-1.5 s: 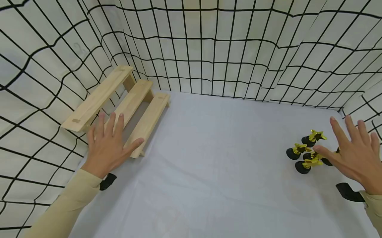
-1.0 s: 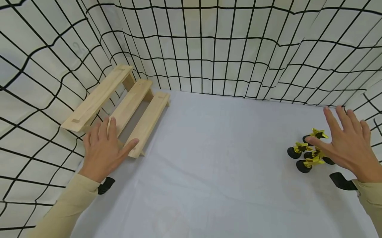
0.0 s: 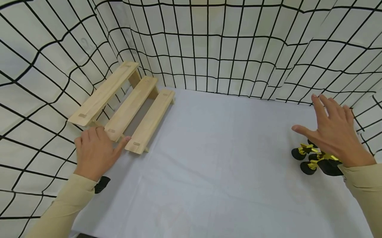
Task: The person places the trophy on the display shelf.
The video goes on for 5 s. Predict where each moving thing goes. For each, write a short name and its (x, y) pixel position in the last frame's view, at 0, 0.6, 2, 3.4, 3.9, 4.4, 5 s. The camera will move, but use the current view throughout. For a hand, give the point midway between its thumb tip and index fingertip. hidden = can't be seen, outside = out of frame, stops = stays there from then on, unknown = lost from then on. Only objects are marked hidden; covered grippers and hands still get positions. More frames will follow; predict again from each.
three-tier wooden display shelf: (131, 108) (131, 108) (128, 105) (152, 117) (158, 118) (157, 117) (165, 116)
left hand: (109, 138) (106, 137) (105, 130) (117, 138) (121, 136) (122, 131) (129, 128)
right hand: (294, 111) (284, 107) (232, 91) (189, 95) (183, 104) (184, 113) (189, 115)

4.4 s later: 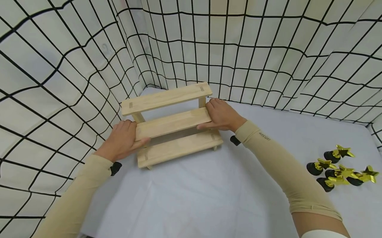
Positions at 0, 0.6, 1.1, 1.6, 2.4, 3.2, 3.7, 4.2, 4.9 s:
three-tier wooden display shelf: (172, 123) (178, 123) (189, 121) (204, 120) (230, 126) (241, 133) stops
left hand: (135, 135) (142, 132) (152, 126) (167, 122) (191, 124) (201, 129) stops
right hand: (197, 119) (202, 122) (212, 123) (227, 126) (254, 136) (265, 143) (265, 143) (283, 139) (346, 135)

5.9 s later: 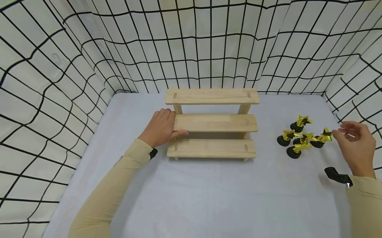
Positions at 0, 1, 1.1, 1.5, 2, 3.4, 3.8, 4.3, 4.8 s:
gold star trophy with black base: (322, 139) (322, 138) (322, 138) (322, 137) (323, 137) (335, 134) (339, 128) (338, 122) (324, 121)
right hand: (329, 126) (312, 136) (311, 136) (311, 137) (312, 137) (323, 133) (328, 127) (329, 120) (314, 119)

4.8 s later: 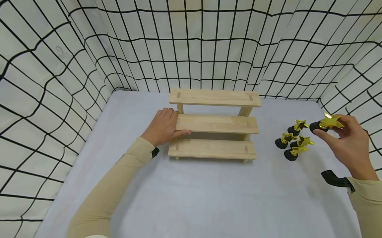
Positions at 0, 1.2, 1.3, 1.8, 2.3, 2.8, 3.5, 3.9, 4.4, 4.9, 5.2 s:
gold star trophy with black base: (325, 124) (277, 126) (273, 126) (260, 129) (246, 131) (235, 133) (216, 139) (204, 144) (195, 146) (188, 148) (185, 148)
right hand: (312, 123) (267, 128) (263, 128) (250, 131) (238, 133) (226, 136) (207, 143) (195, 146) (186, 148) (179, 150) (176, 150)

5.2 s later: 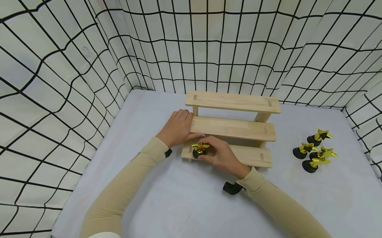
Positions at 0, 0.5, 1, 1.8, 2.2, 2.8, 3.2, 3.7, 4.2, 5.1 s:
right hand: (191, 152) (190, 150) (192, 149) (213, 150) (229, 146) (254, 139) (275, 128) (301, 116) (329, 112) (332, 135)

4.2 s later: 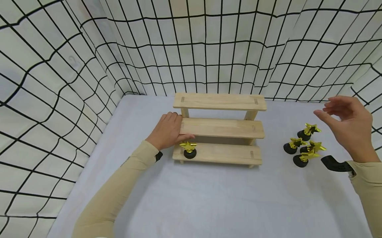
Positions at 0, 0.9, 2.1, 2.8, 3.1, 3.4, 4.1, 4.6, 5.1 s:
gold star trophy with black base: (311, 149) (311, 149) (311, 149) (311, 148) (310, 148) (309, 147) (314, 146) (319, 144) (329, 142)
right hand: (312, 107) (318, 129) (308, 146) (302, 150) (301, 150) (301, 150) (305, 147) (309, 145) (320, 141)

